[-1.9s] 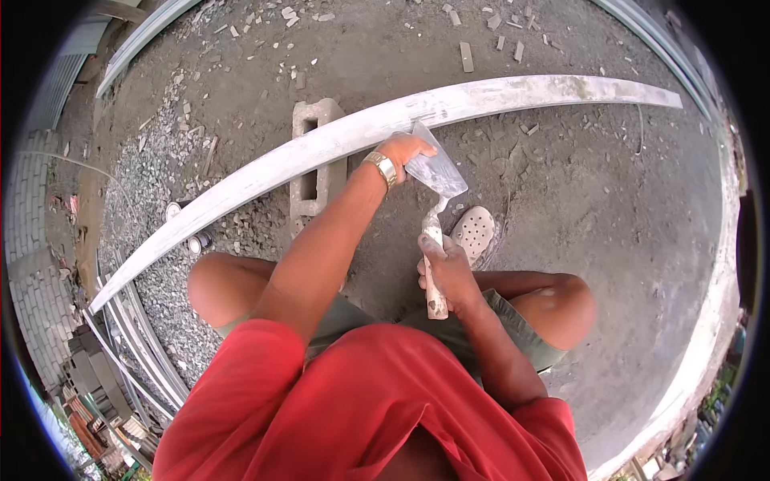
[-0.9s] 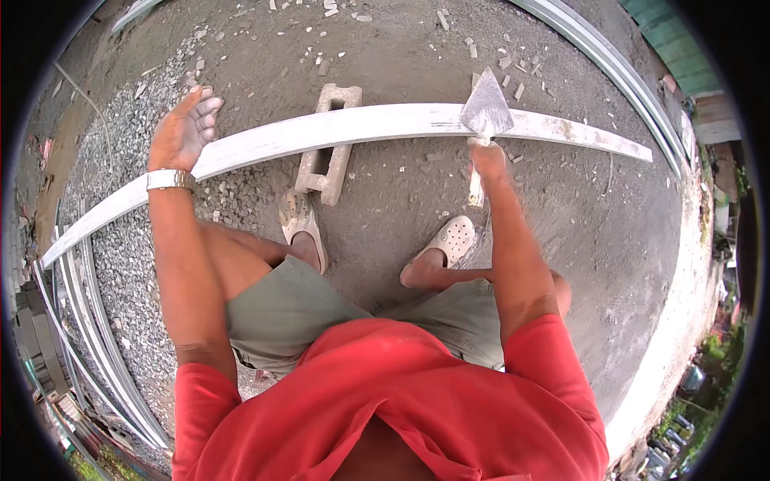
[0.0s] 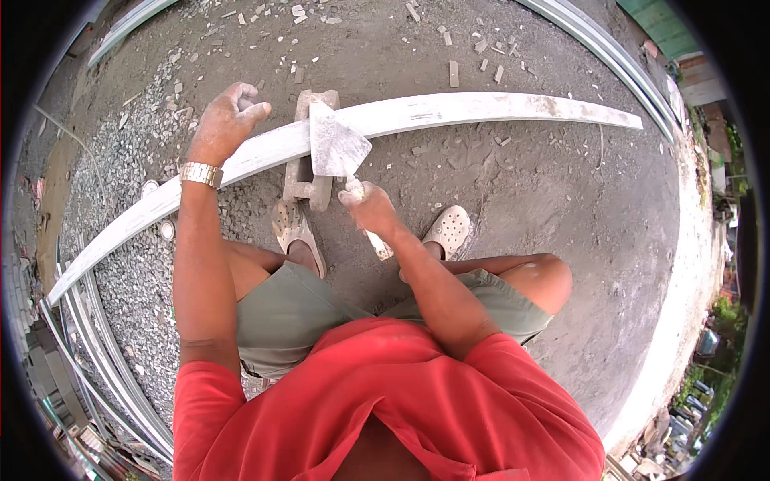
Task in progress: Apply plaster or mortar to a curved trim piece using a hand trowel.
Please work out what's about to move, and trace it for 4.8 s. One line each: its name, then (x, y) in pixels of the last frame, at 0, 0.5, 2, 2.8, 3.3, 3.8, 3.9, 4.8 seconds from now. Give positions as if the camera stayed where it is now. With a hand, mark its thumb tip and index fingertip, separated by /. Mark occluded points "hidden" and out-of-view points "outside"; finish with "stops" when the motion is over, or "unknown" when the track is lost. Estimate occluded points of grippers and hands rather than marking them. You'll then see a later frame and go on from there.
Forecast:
pointed steel hand trowel: (345, 166) (471, 143) (490, 139) (449, 124) (383, 127) (312, 164) (316, 172) (342, 174)
long white trim piece: (298, 138) (298, 138) (259, 127) (258, 128) (268, 129) (267, 141) (269, 146) (286, 147)
left hand: (265, 110)/(253, 96) (274, 154)/(272, 128) (227, 163)/(211, 132) (194, 181)/(191, 151) (191, 158)/(193, 157) (195, 174)/(189, 170) (203, 183)/(191, 173) (100, 172)/(110, 163)
right hand: (345, 196)/(355, 198) (463, 159)/(467, 169) (491, 156)/(484, 168) (452, 170)/(459, 157) (401, 171)/(413, 160) (349, 203)/(362, 189) (347, 207)/(357, 191) (361, 200)/(372, 188)

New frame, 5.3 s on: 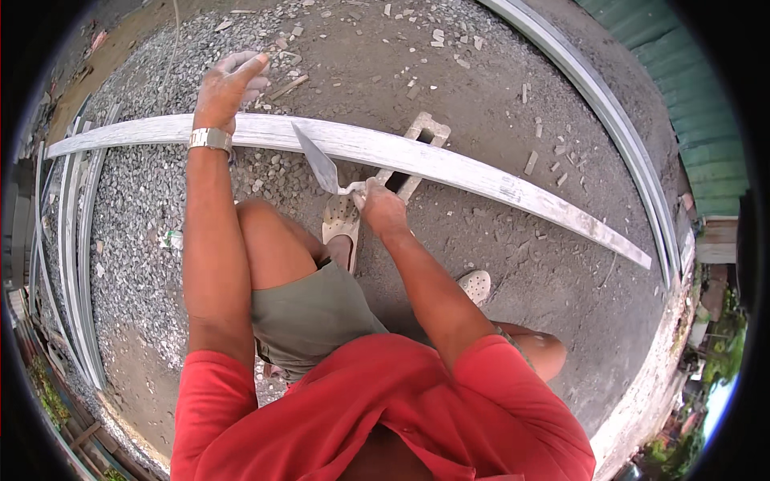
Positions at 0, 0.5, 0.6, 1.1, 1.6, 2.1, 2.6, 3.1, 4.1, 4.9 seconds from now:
pointed steel hand trowel: (331, 180) (540, 242) (509, 238) (548, 251) (575, 257) (540, 234) (492, 240) (515, 246) (568, 234) (571, 222)
left hand: (265, 58)/(261, 58) (305, 126)/(294, 104) (322, 127)/(313, 104) (384, 122)/(384, 93) (373, 124)/(366, 95) (374, 127)/(369, 98) (377, 125)/(374, 97) (382, 126)/(381, 99) (380, 125)/(381, 97) (397, 124)/(396, 96)
right hand: (361, 198)/(376, 191) (529, 264)/(532, 272) (518, 263)/(525, 268) (557, 274)/(561, 274) (579, 274)/(581, 275) (553, 256)/(559, 255) (516, 270)/(523, 260) (542, 270)/(547, 266) (560, 246)/(556, 250) (542, 228)/(546, 232)

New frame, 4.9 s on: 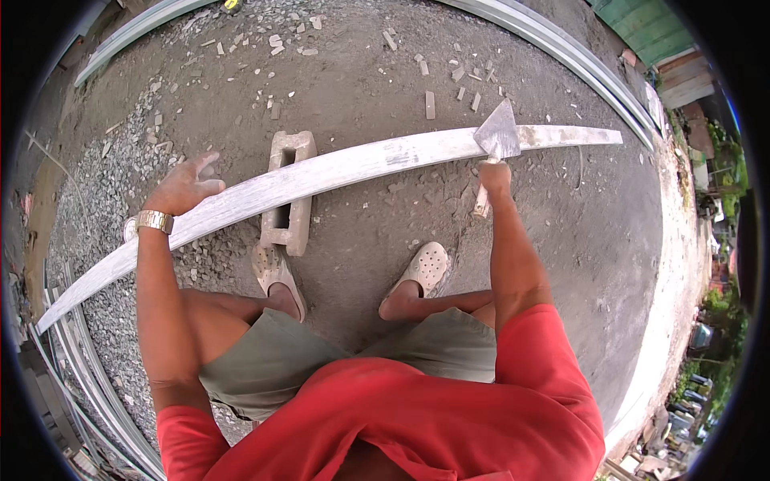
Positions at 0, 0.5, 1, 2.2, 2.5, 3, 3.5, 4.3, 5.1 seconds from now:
pointed steel hand trowel: (496, 147) (471, 148) (443, 152) (473, 138) (469, 137) (459, 144) (365, 205) (509, 186) (493, 190)
left hand: (222, 187)/(217, 154) (231, 185)/(228, 148) (244, 178)/(241, 140) (240, 186)/(238, 148) (236, 186)/(233, 149) (238, 186)/(236, 148) (235, 186)/(231, 147) (237, 184)/(236, 146) (241, 185)/(240, 147)
right hand: (466, 169)/(474, 171) (454, 173)/(465, 174) (447, 181)/(458, 180) (457, 170)/(468, 168) (456, 172)/(468, 172) (444, 175)/(456, 175) (383, 237)/(396, 222) (490, 210)/(499, 209) (474, 220)/(484, 215)

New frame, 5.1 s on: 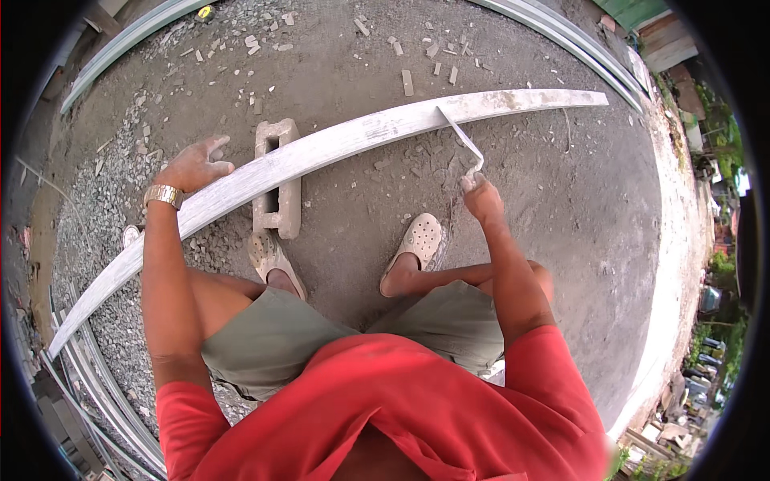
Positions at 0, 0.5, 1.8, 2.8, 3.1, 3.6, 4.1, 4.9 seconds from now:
pointed steel hand trowel: (475, 153) (466, 153) (354, 191) (240, 172) (250, 166) (508, 166) (537, 203) (543, 183)
left hand: (227, 171)/(223, 137) (216, 171)/(212, 138) (225, 158)/(223, 134) (349, 200)/(358, 199) (351, 191)/(349, 190) (302, 186)/(300, 174) (292, 183)/(297, 171) (271, 169)/(277, 139)
right hand: (460, 183)/(470, 178) (454, 186)/(464, 183) (372, 223)/(383, 213) (262, 214)/(271, 209) (274, 235)/(282, 225) (475, 205)/(488, 199) (491, 243)/(500, 242) (509, 211)/(514, 216)

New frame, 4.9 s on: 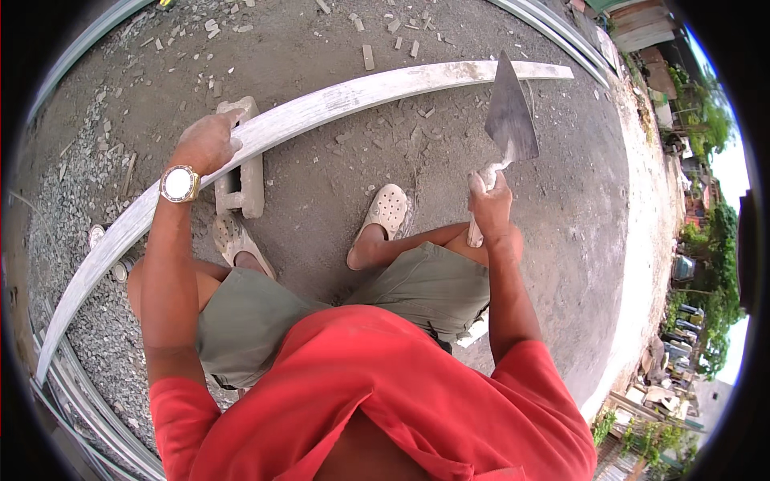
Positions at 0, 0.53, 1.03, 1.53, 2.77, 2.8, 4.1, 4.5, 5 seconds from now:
pointed steel hand trowel: (509, 144) (407, 126) (418, 140) (457, 100) (430, 80) (433, 78) (457, 85) (441, 85) (465, 85)
left hand: (232, 144)/(238, 113) (223, 149)/(228, 114) (226, 143)/(228, 109) (221, 144)/(224, 110) (239, 143)/(245, 111) (239, 142)/(245, 110) (236, 156)/(245, 122) (246, 151)/(256, 117) (244, 151)/(254, 115)
right hand: (476, 172)/(482, 178) (400, 158)/(413, 160) (426, 157)/(434, 166) (441, 114)/(442, 125) (427, 93)/(435, 99) (430, 92)/(438, 98) (436, 98)/(442, 106) (424, 105)/(433, 112) (441, 97)/(449, 104)

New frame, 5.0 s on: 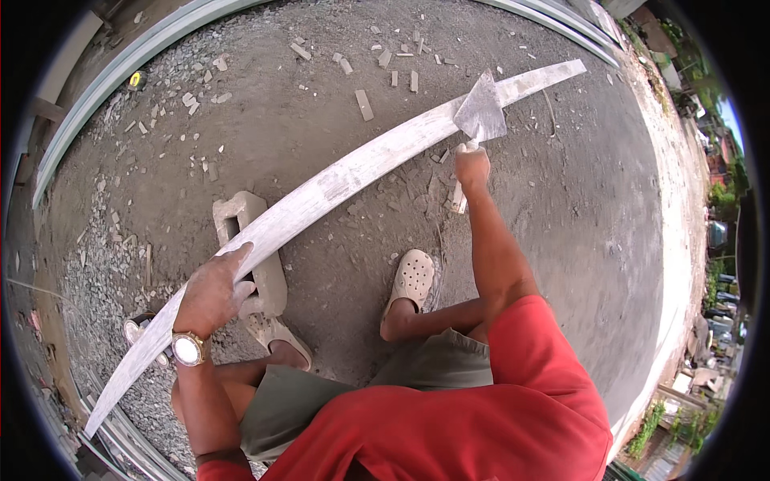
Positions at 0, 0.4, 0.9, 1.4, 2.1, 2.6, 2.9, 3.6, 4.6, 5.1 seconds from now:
pointed steel hand trowel: (478, 127) (464, 134) (429, 140) (369, 171) (474, 128) (462, 127) (405, 148) (284, 215) (423, 219) (403, 215)
left hand: (245, 288)/(244, 244) (245, 289)/(243, 244) (239, 293)/(236, 248) (241, 285)/(240, 242) (238, 288)/(235, 248) (243, 291)/(241, 251) (243, 286)/(241, 247) (239, 283)/(238, 240) (230, 311)/(178, 289) (238, 285)/(211, 246)
right hand: (453, 149)/(464, 153) (442, 161)/(453, 163) (418, 175)/(429, 176) (385, 210)/(399, 205) (455, 148)/(462, 155) (444, 147)/(449, 153) (401, 188)/(413, 187) (298, 256)/(314, 249) (414, 253)/(409, 243) (412, 265)/(418, 244)

